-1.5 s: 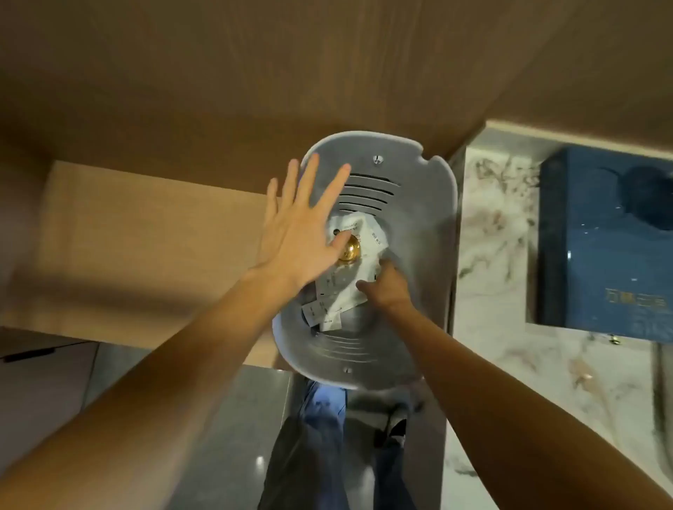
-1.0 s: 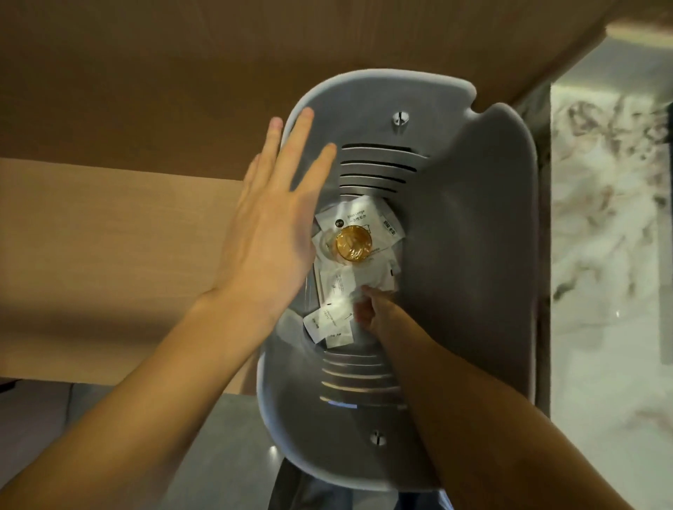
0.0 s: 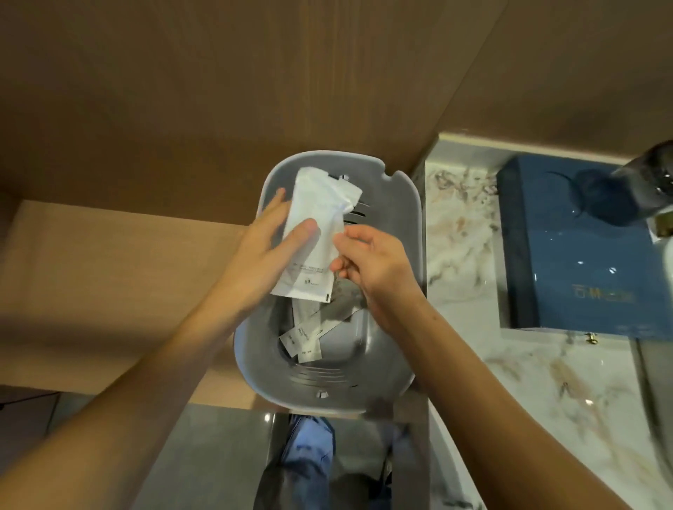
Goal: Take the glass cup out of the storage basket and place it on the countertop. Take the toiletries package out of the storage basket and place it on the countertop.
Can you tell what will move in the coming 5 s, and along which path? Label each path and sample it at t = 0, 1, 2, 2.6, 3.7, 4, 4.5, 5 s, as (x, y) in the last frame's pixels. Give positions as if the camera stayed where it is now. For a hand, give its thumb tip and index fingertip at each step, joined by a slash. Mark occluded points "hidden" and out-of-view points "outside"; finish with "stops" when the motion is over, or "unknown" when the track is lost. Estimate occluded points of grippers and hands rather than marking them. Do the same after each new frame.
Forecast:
amber glass cup: (321, 270) (325, 271) (387, 241) (629, 241) (604, 254) stops
small white comb packet: (314, 233) (260, 233) (266, 251) (422, 315) (466, 274) stops
long white toothbrush packet: (316, 326) (316, 326) (316, 326) (316, 326) (316, 326) (316, 326) (321, 311) (316, 293)
left hand: (315, 220)/(316, 203) (266, 238)/(265, 213) (276, 240)/(273, 214) (435, 303)/(434, 287) (290, 257)/(282, 219) (265, 292)/(253, 234) (256, 295)/(247, 230) (261, 290)/(252, 234)
right hand: (336, 239)/(329, 240) (306, 289)/(330, 265) (369, 264)/(405, 230) (626, 255)/outside (422, 332)/(420, 299) (353, 302)/(357, 300) (312, 316)/(313, 324) (314, 298)/(317, 300)

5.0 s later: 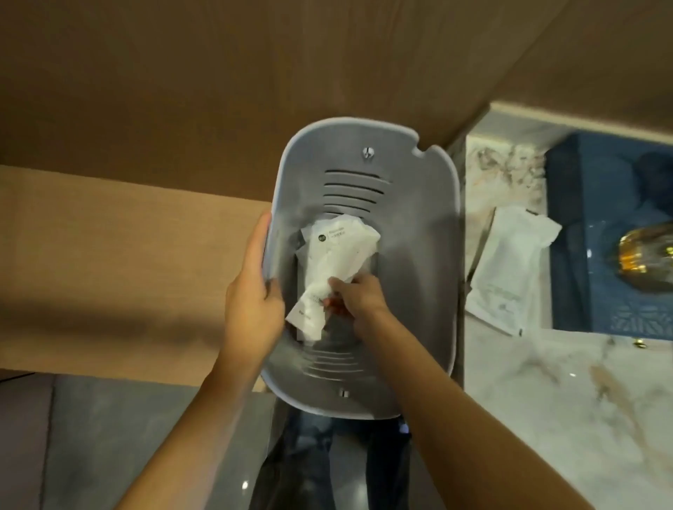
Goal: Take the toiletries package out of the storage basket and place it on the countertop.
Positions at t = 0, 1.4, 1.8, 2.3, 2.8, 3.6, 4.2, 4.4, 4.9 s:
long white toothbrush packet: (332, 276) (240, 320) (239, 318) (302, 374) (491, 469) (502, 473) (498, 446) (497, 437) (494, 416)
long white toothbrush packet: hidden (301, 291) (311, 320) (352, 374) (533, 482) (576, 491) (579, 464) (581, 455) (584, 429)
white disposable towel packet: (328, 233) (328, 233) (328, 233) (328, 233) (328, 233) (328, 233) (339, 259) (339, 255) (328, 246)
left hand: (279, 278)/(268, 213) (251, 280)/(263, 269) (253, 277)/(263, 271) (341, 335)/(337, 318) (525, 459)/(533, 447) (551, 447)/(487, 455) (273, 263)/(278, 231) (278, 267)/(272, 228) (281, 269)/(276, 240)
right hand: (331, 282)/(333, 283) (293, 313)/(297, 313) (316, 340)/(325, 345) (381, 438)/(375, 440) outside outside (346, 279)/(352, 274) (346, 273)/(356, 265) (344, 263)/(343, 261)

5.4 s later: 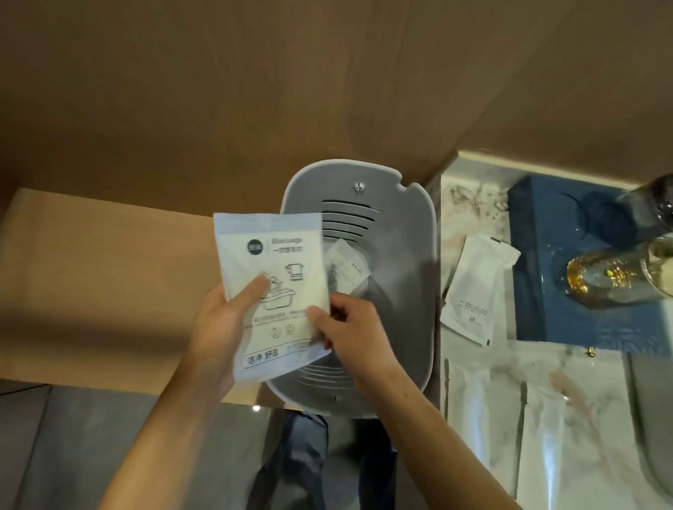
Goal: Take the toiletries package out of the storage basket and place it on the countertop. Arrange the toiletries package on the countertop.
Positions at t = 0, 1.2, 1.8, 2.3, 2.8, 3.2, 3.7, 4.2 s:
white disposable towel packet: (273, 294) (260, 314) (238, 320) (344, 438) hidden hidden hidden hidden
white disposable towel packet: (345, 267) (340, 270) (351, 263) (425, 459) outside outside outside outside
left hand: (267, 277)/(275, 273) (246, 300)/(261, 288) (218, 310)/(227, 301) (399, 502)/(392, 450) outside outside outside (482, 346)/(468, 318)
right hand: (312, 309)/(309, 315) (340, 285)/(337, 288) (383, 254)/(374, 266) (515, 458)/(505, 467) outside outside outside (539, 356)/(522, 350)

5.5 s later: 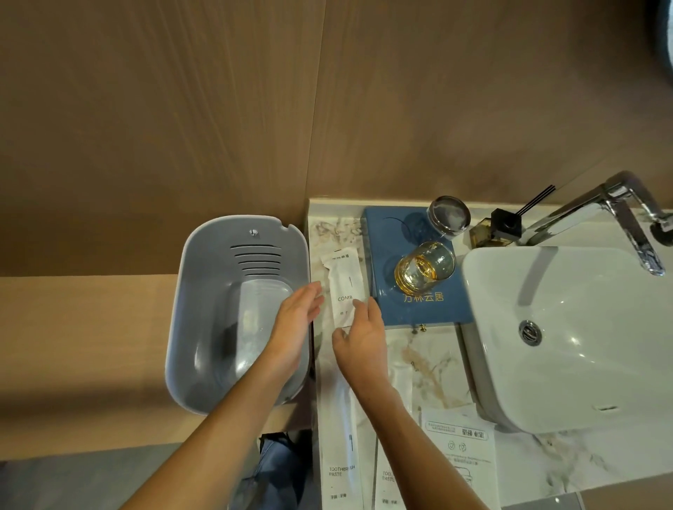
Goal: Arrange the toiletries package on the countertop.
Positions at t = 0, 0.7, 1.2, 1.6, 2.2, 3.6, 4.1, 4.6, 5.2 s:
small white comb packet: (346, 287) (333, 247) stops
long white toothbrush packet: (339, 442) (339, 442) (339, 442) (337, 430) (341, 410) (352, 441) (431, 498) stops
long white toothbrush packet: (393, 447) (393, 447) (393, 447) (393, 447) (401, 406) stops
white disposable towel packet: (461, 458) (461, 458) (461, 458) (461, 458) (461, 458) (444, 480) (435, 459) (462, 463) (505, 454)
left hand: (314, 289)/(326, 288) (318, 238)/(326, 242) (324, 337)/(317, 322) (337, 484)/(337, 425) (334, 442)/(332, 390) (330, 460)/(328, 401) (420, 493)/(409, 450) (444, 477)/(450, 455) (391, 423)/(411, 418)
right hand: (342, 330)/(354, 303) (320, 285)/(336, 252) (377, 386)/(375, 373) (360, 489)/(355, 431) (369, 453)/(364, 400) (446, 452)/(443, 431) outside outside (555, 424)/(573, 431)

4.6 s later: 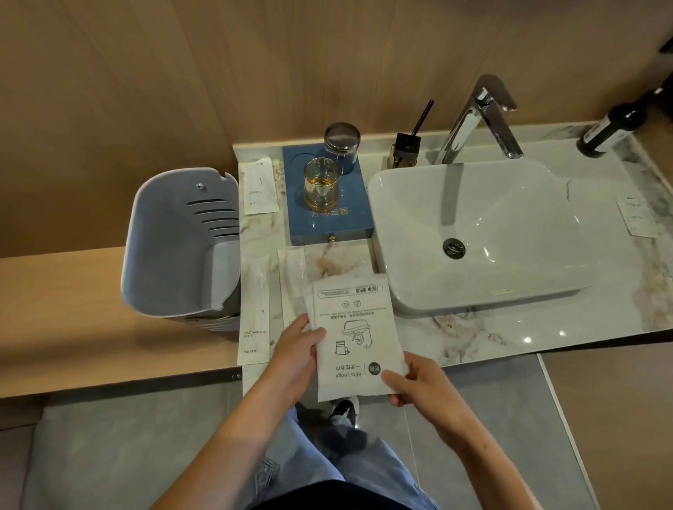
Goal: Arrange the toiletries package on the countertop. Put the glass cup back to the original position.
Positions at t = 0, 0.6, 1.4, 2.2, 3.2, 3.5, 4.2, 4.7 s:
long white toothbrush packet: (254, 310) (254, 310) (254, 310) (254, 310) (251, 297) (254, 298) (268, 318) (268, 318)
long white toothbrush packet: (294, 289) (294, 289) (294, 289) (294, 289) (293, 289) (294, 291) (300, 306) (300, 306)
white disposable towel packet: (356, 336) (367, 309) (343, 317) (351, 288) stops
left hand: (325, 336)/(332, 320) (267, 287)/(292, 290) (332, 315)/(337, 307) (337, 294)/(326, 275) (269, 333)/(260, 292) (272, 333)/(260, 291) (313, 202)/(282, 156) (315, 190)/(313, 147)
right hand: (386, 379)/(377, 375) (389, 270)/(391, 267) (376, 246)/(383, 253) (388, 337)/(388, 333) (285, 335)/(275, 288) (288, 340)/(283, 295) (336, 293)/(337, 271) (339, 213)/(330, 227)

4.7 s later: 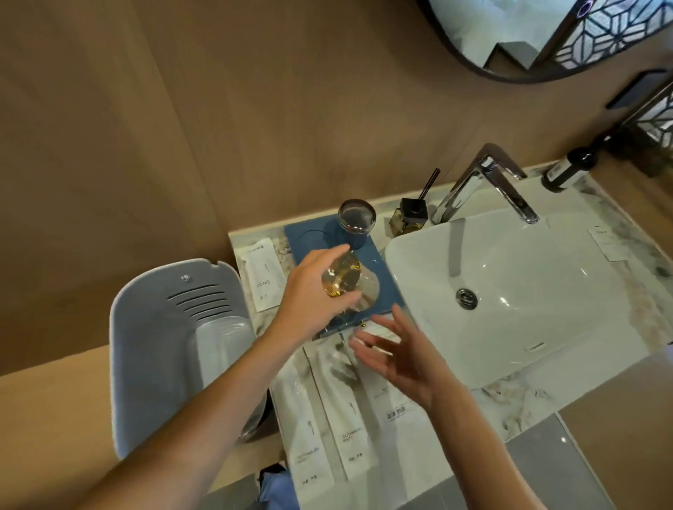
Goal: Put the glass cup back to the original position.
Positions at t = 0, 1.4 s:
amber glass cup: (350, 281) (315, 230)
left hand: (360, 293)/(347, 244) (283, 211)/(296, 221)
right hand: (386, 311)/(370, 322) (308, 259)/(312, 238)

